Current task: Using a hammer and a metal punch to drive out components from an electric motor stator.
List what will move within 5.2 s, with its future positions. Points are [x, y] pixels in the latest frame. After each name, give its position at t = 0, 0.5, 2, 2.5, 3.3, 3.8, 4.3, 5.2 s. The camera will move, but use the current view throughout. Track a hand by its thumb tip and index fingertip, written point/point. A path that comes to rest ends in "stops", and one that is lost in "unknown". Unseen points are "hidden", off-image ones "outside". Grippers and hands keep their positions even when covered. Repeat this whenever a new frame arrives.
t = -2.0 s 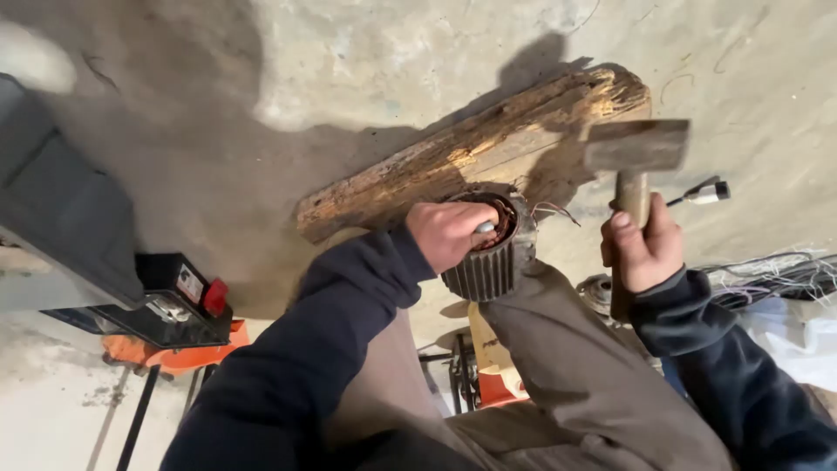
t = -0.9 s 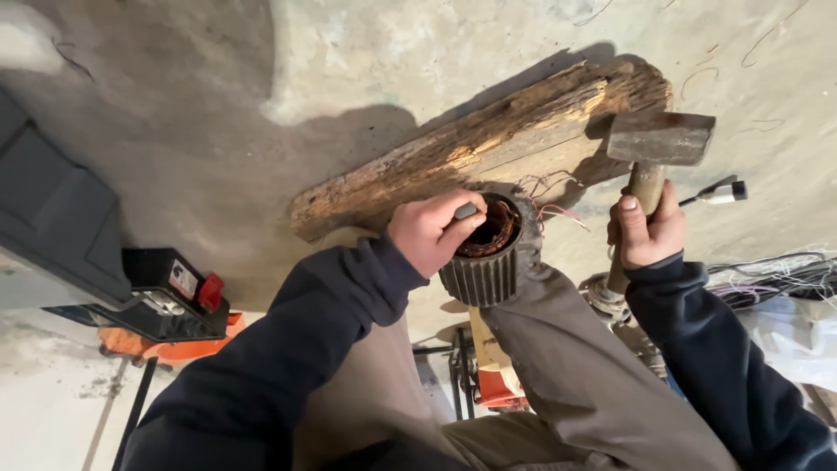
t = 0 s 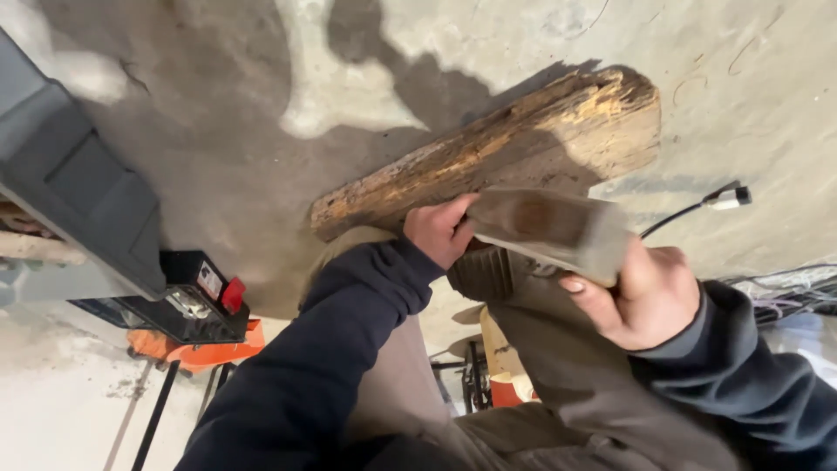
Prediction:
wooden-handled lump hammer: [565, 246] [537, 227] [622, 166] [622, 166] [622, 166] [622, 166] [616, 170] [589, 256]
dark steel punch: hidden hidden [450, 242] [413, 181] [475, 211] [490, 230] [477, 227] [488, 214]
finned motor stator with copper windings: [489, 264] [489, 264] [484, 243] [498, 239] [506, 241] [505, 245] [498, 251] [498, 251]
left hand: [473, 221]/[478, 195] [483, 219]/[483, 206] [463, 268]/[463, 227] [437, 195]/[442, 184] [488, 213]/[496, 200] [495, 224]/[505, 212] [490, 234]/[496, 227] [499, 221]/[506, 210]
right hand: [567, 274]/[581, 223] [557, 264]/[568, 222] [533, 262]/[546, 253] [552, 230]/[555, 239] [556, 231]/[556, 243] [551, 233]/[555, 232] [606, 194]/[659, 164] [605, 300]/[639, 261]

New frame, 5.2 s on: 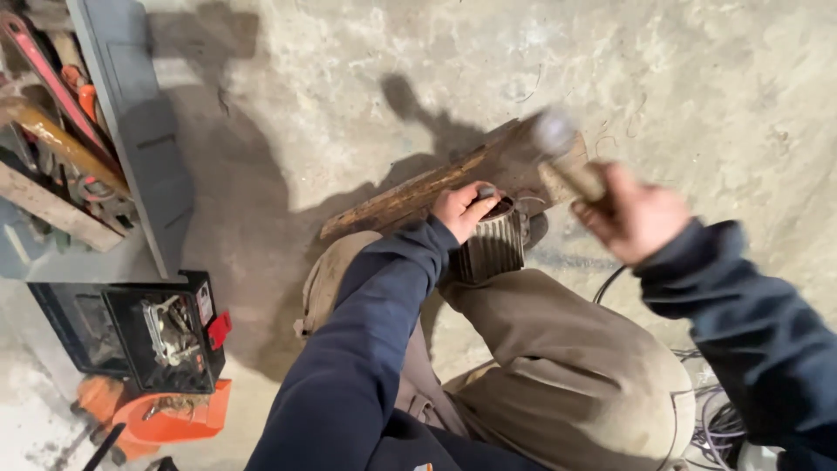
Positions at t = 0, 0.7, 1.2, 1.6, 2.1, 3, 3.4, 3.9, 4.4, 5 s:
wooden-handled lump hammer: [561, 160] [559, 180] [529, 189] [552, 194] [635, 150] [581, 198] [582, 197] [581, 197] [578, 200] [570, 193]
dark steel punch: [484, 194] [491, 198] [491, 196] [490, 195] [486, 200] [464, 157] [465, 185] [472, 196] [492, 193] [488, 190]
left hand: [493, 196]/[497, 191] [496, 203]/[502, 194] [493, 204]/[495, 194] [494, 199]/[499, 190] [493, 205]/[496, 199] [475, 159]/[477, 150] [473, 190]/[479, 180] [478, 201]/[484, 189] [497, 197]/[503, 184] [497, 198]/[504, 193]
right hand: [578, 203]/[594, 170] [568, 221]/[581, 192] [549, 229]/[562, 208] [565, 233]/[570, 211] [617, 195]/[621, 189] [578, 222]/[574, 228] [578, 221]/[575, 229] [578, 219]/[574, 228] [574, 222]/[570, 231] [566, 211]/[562, 217]

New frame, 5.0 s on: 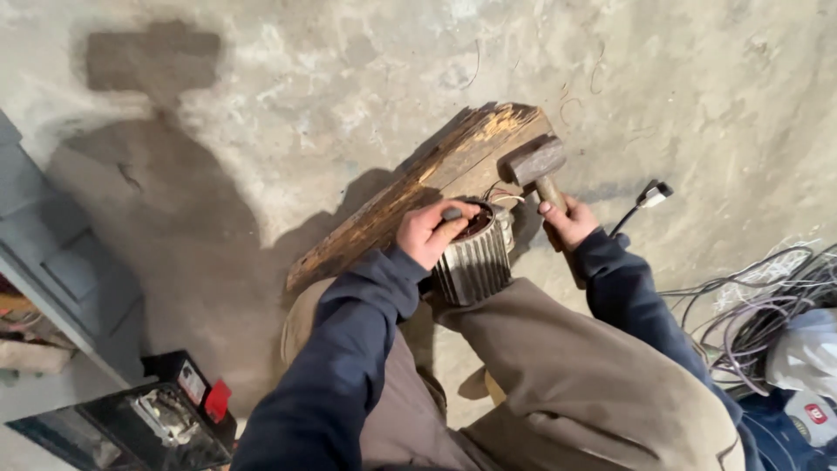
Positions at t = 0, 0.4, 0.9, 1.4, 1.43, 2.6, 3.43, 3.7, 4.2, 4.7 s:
wooden-handled lump hammer: [544, 183] [537, 202] [553, 206] [487, 229] [495, 219] [501, 221] [568, 185] [556, 195] [548, 194] [517, 173]
dark steel punch: [451, 216] [459, 218] [459, 220] hidden hidden hidden [461, 199] [399, 138] [349, 150] [379, 204]
left hand: [463, 223]/[468, 215] [467, 228]/[476, 218] [469, 233]/[476, 221] [469, 228]/[478, 220] [469, 228]/[477, 219] [468, 220]/[474, 203] [468, 198]/[472, 190] [392, 137]/[397, 130] [355, 143]/[363, 139] [402, 206]/[396, 191]
right hand: [545, 203]/[543, 207] [556, 244]/[568, 206] [551, 246]/[568, 192] [545, 254]/[539, 219] [546, 251]/[545, 217] [530, 252]/[538, 225] [563, 210]/[560, 205] [556, 215]/[556, 209] [547, 215]/[548, 209] [526, 187]/[541, 182]

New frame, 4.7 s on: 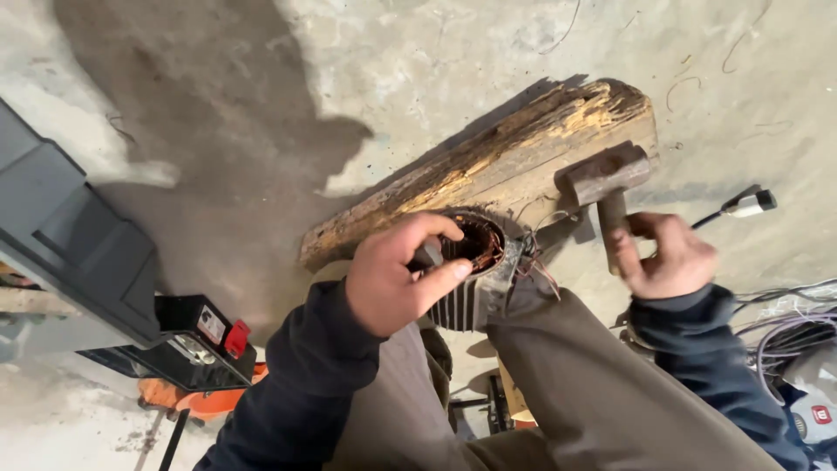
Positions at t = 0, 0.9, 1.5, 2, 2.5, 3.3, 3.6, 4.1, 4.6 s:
wooden-handled lump hammer: [609, 198] [613, 210] [613, 210] [613, 210] [613, 210] [612, 217] [619, 221] [550, 299] [618, 286]
dark steel punch: [429, 254] [415, 262] [408, 266] [459, 244] [496, 258] [490, 274] [490, 272] stops
finned motor stator with copper windings: [471, 271] [505, 288] [500, 278] [509, 284] [516, 282] [507, 291] stops
left hand: [458, 267]/[453, 235] [488, 328]/[478, 257] [444, 287]/[429, 223] [486, 244]/[497, 233] [516, 269]/[513, 249] [510, 283]/[516, 270] [507, 284]/[512, 272] [503, 283]/[509, 248] [503, 283]/[510, 267]
right hand: [616, 220]/[637, 214] [521, 337]/[555, 257] [532, 313]/[557, 261] [537, 323]/[553, 262] [544, 315]/[558, 259] [627, 231]/[650, 215] [610, 281]/[621, 252] [583, 357]/[594, 326] [622, 358]/[650, 328]

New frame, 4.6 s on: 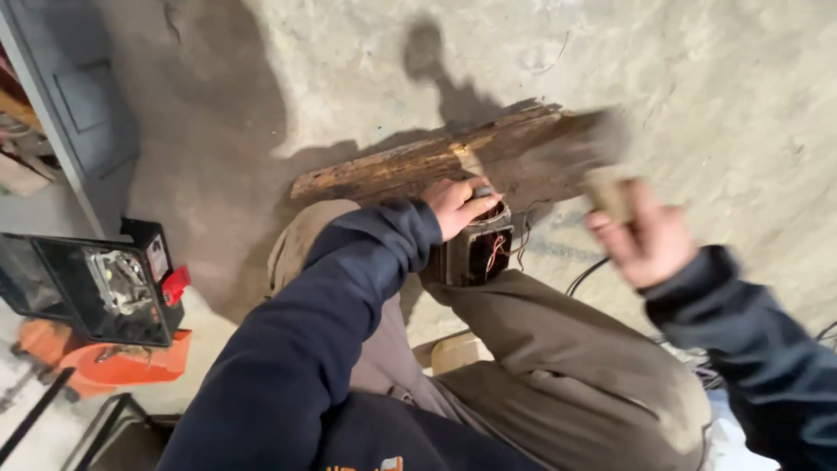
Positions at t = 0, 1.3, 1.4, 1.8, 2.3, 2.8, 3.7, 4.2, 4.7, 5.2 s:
wooden-handled lump hammer: [591, 170] [582, 178] [583, 177] [555, 201] [741, 219] [565, 211] [650, 167] [577, 188] stops
dark steel punch: [481, 192] [480, 177] [482, 180] [483, 202] [483, 199] [486, 202] [489, 192] [469, 162] [473, 178] [444, 182]
finned motor stator with copper windings: [476, 243] [476, 243] [476, 243] [476, 243] [476, 243] [476, 243] [476, 243] [476, 243] [476, 243] [452, 242]
left hand: [493, 203]/[495, 198] [492, 180]/[497, 173] [494, 185]/[499, 180] [492, 205]/[492, 205] [492, 205]/[498, 200] [491, 206]/[494, 201] [497, 203]/[502, 197] [479, 168]/[484, 161] [483, 181]/[483, 174] [459, 191]/[459, 188]
right hand: [595, 219]/[614, 195] [575, 203]/[569, 204] [575, 201]/[569, 203] [571, 226]/[576, 193] [633, 259]/[637, 243] [579, 250]/[585, 251] [628, 207]/[628, 184] [567, 215]/[563, 213] stops

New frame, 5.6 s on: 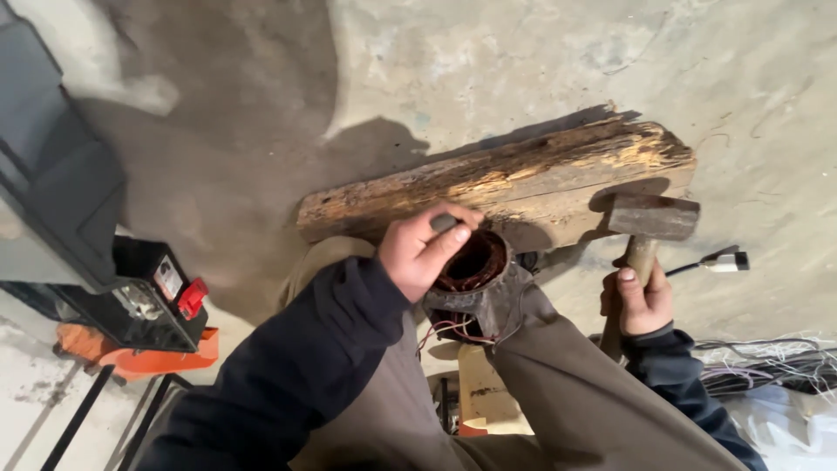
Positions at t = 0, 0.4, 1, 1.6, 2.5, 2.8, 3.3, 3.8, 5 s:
wooden-handled lump hammer: [643, 242] [654, 240] [637, 244] [501, 290] [625, 303] [541, 258] [549, 264] [521, 279] [617, 243]
dark steel punch: [447, 224] [448, 247] [465, 267] [468, 259] [473, 246] [470, 238] [471, 248] hidden [454, 262]
left hand: [467, 234]/[473, 226] [462, 253]/[465, 245] [471, 270]/[482, 255] [483, 272]/[490, 256] [481, 265]/[490, 249] [479, 252]/[479, 238] [478, 267]/[487, 249] [449, 283]/[483, 256] [450, 272]/[475, 257]
right hand: [627, 270]/[623, 263] [638, 270]/[632, 262] [624, 282]/[625, 276] [527, 344]/[555, 311] [609, 373]/[645, 345] [555, 329]/[582, 300] [555, 319]/[581, 289] [539, 336]/[562, 316] [617, 280]/[613, 284]

